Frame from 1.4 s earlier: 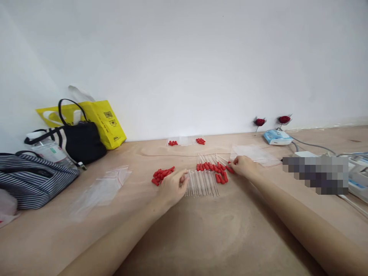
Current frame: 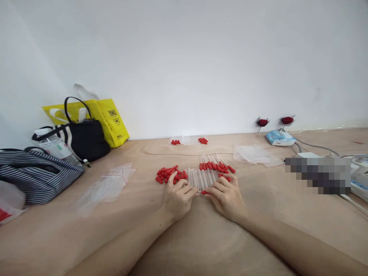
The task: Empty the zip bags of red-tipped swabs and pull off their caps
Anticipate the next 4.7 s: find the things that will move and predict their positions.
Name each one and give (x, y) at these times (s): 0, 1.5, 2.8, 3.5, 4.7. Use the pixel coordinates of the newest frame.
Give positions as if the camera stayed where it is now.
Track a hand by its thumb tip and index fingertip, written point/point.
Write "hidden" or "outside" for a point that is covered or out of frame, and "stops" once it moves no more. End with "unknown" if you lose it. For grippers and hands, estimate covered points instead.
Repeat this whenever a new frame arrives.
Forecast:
red cap: (204, 192) (232, 174) hidden hidden hidden
clear swab tube: hidden hidden (231, 160) (202, 190) (202, 194)
red cap: hidden hidden (237, 163) (210, 190) (209, 195)
right hand: (208, 193)/(205, 192) (231, 172)/(232, 176) (237, 163)/(239, 167) (210, 189)/(212, 191) (214, 196)/(213, 198)

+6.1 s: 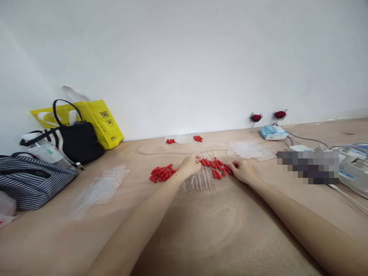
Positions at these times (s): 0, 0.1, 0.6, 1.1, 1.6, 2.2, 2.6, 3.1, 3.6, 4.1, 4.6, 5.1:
clear swab tube: hidden hidden hidden hidden (214, 156) (193, 179) (192, 189) (191, 192) (184, 186) (184, 162) (188, 169) hidden
red cap: hidden hidden hidden hidden hidden (203, 181) (200, 188) (198, 191) (208, 183) (229, 159) (233, 163) (233, 163)
left hand: (198, 165)/(202, 160) (200, 165)/(203, 163) (207, 167)/(202, 166) (192, 177)/(194, 176) (182, 186)/(185, 186) (185, 188)/(190, 179) (191, 190)/(192, 188) (190, 191)/(190, 192) (180, 187)/(181, 188) (185, 165)/(186, 166) (188, 173)/(189, 170) (189, 167)/(187, 164)
right hand: (229, 164)/(231, 172) (229, 164)/(231, 171) (228, 164)/(229, 169) (225, 160)/(227, 164) (216, 159)/(219, 159) (207, 182)/(211, 186) (200, 190)/(199, 185) (202, 191)/(201, 191) (212, 184)/(209, 184) (229, 162)/(228, 161) (229, 163)/(231, 168) (230, 162)/(231, 167)

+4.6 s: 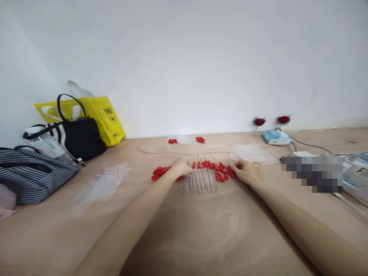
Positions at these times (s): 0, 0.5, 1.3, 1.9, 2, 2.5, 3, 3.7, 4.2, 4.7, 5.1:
clear swab tube: hidden hidden (205, 158) (193, 191) (194, 190) (194, 193) (195, 195) (180, 179) (187, 167) hidden hidden
red cap: hidden hidden (213, 163) (203, 191) (203, 191) (200, 193) (200, 195) (223, 165) (231, 162) (235, 166) (236, 164)
left hand: (190, 174)/(191, 171) (191, 168)/(189, 165) (184, 190)/(185, 192) (193, 189)/(196, 187) (194, 190)/(196, 190) (193, 192)/(194, 194) (193, 193)/(193, 196) (178, 181)/(182, 182) (187, 169)/(187, 172) unknown
right hand: (231, 166)/(234, 170) (232, 165)/(233, 170) (211, 163)/(212, 166) (208, 195)/(202, 191) (207, 197)/(203, 191) (203, 194)/(200, 192) (204, 197)/(202, 197) (226, 168)/(224, 165) (232, 163)/(233, 166) stops

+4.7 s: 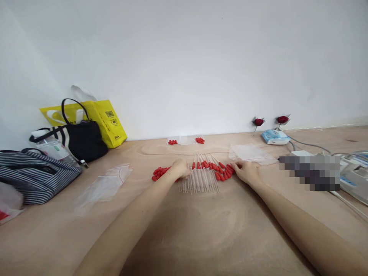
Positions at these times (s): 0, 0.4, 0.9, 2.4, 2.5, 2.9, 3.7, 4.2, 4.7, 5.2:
clear swab tube: hidden hidden (217, 159) (192, 189) (186, 188) (185, 181) (189, 172) hidden hidden hidden
red cap: hidden hidden hidden (208, 188) (214, 184) (227, 162) (228, 167) (228, 167) hidden hidden
right hand: (232, 164)/(232, 168) (231, 163)/(232, 165) (220, 162)/(223, 164) (211, 188)/(210, 190) (214, 185)/(213, 187) (227, 166)/(226, 163) (226, 168)/(227, 170) (225, 168)/(226, 170) (218, 161)/(221, 165) (217, 159)/(220, 165)

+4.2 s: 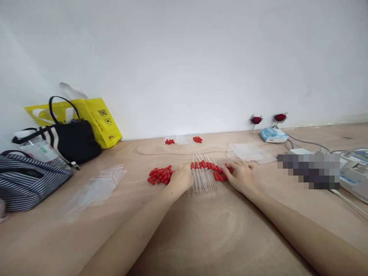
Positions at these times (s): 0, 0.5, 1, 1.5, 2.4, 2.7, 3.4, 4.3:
clear swab tube: hidden (212, 158) (213, 155) (197, 188) (198, 195) (199, 197) (182, 173) (182, 178)
red cap: hidden hidden (219, 164) (211, 189) (208, 196) (209, 198) (221, 165) (223, 169)
left hand: (187, 175)/(192, 171) (184, 185)/(186, 183) (182, 188)/(184, 188) (193, 190)/(196, 180) (194, 193)/(194, 195) (194, 194)/(193, 196) (177, 177)/(181, 176) (181, 176)/(183, 175)
right hand: (224, 168)/(225, 169) (216, 161)/(220, 165) (216, 159)/(219, 164) (208, 190)/(209, 191) (208, 199)/(210, 198) (210, 199)/(209, 200) (219, 165)/(225, 167) (219, 167)/(222, 170)

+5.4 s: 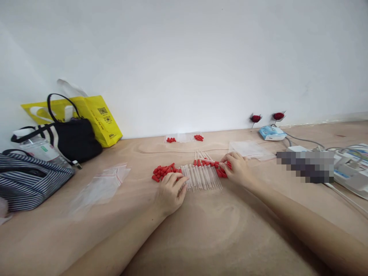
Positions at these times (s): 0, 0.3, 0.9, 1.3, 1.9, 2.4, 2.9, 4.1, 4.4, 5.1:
clear swab tube: (214, 162) (200, 182) (199, 186) (200, 187) (194, 182) (191, 165) (193, 171) hidden hidden hidden
red cap: (223, 164) (208, 182) (206, 186) (206, 188) (218, 172) (235, 163) (231, 163) hidden hidden hidden
red-capped swab: hidden hidden hidden hidden hidden hidden hidden (213, 158) (213, 158) (215, 181)
left hand: (186, 184)/(189, 178) (197, 183)/(203, 179) (195, 184)/(199, 186) (199, 185)/(202, 186) (190, 182)/(193, 182) (193, 169)/(193, 167) (195, 169)/(195, 168) (186, 189)/(190, 179) (190, 192)/(194, 181) (191, 183)/(191, 170)
right hand: (222, 163)/(222, 165) (213, 182)/(212, 183) (208, 187)/(207, 187) (212, 187)/(209, 190) (221, 175)/(219, 174) (236, 165)/(236, 167) (231, 163)/(231, 166) (214, 162)/(217, 164) (214, 161)/(217, 163) (227, 183)/(222, 179)

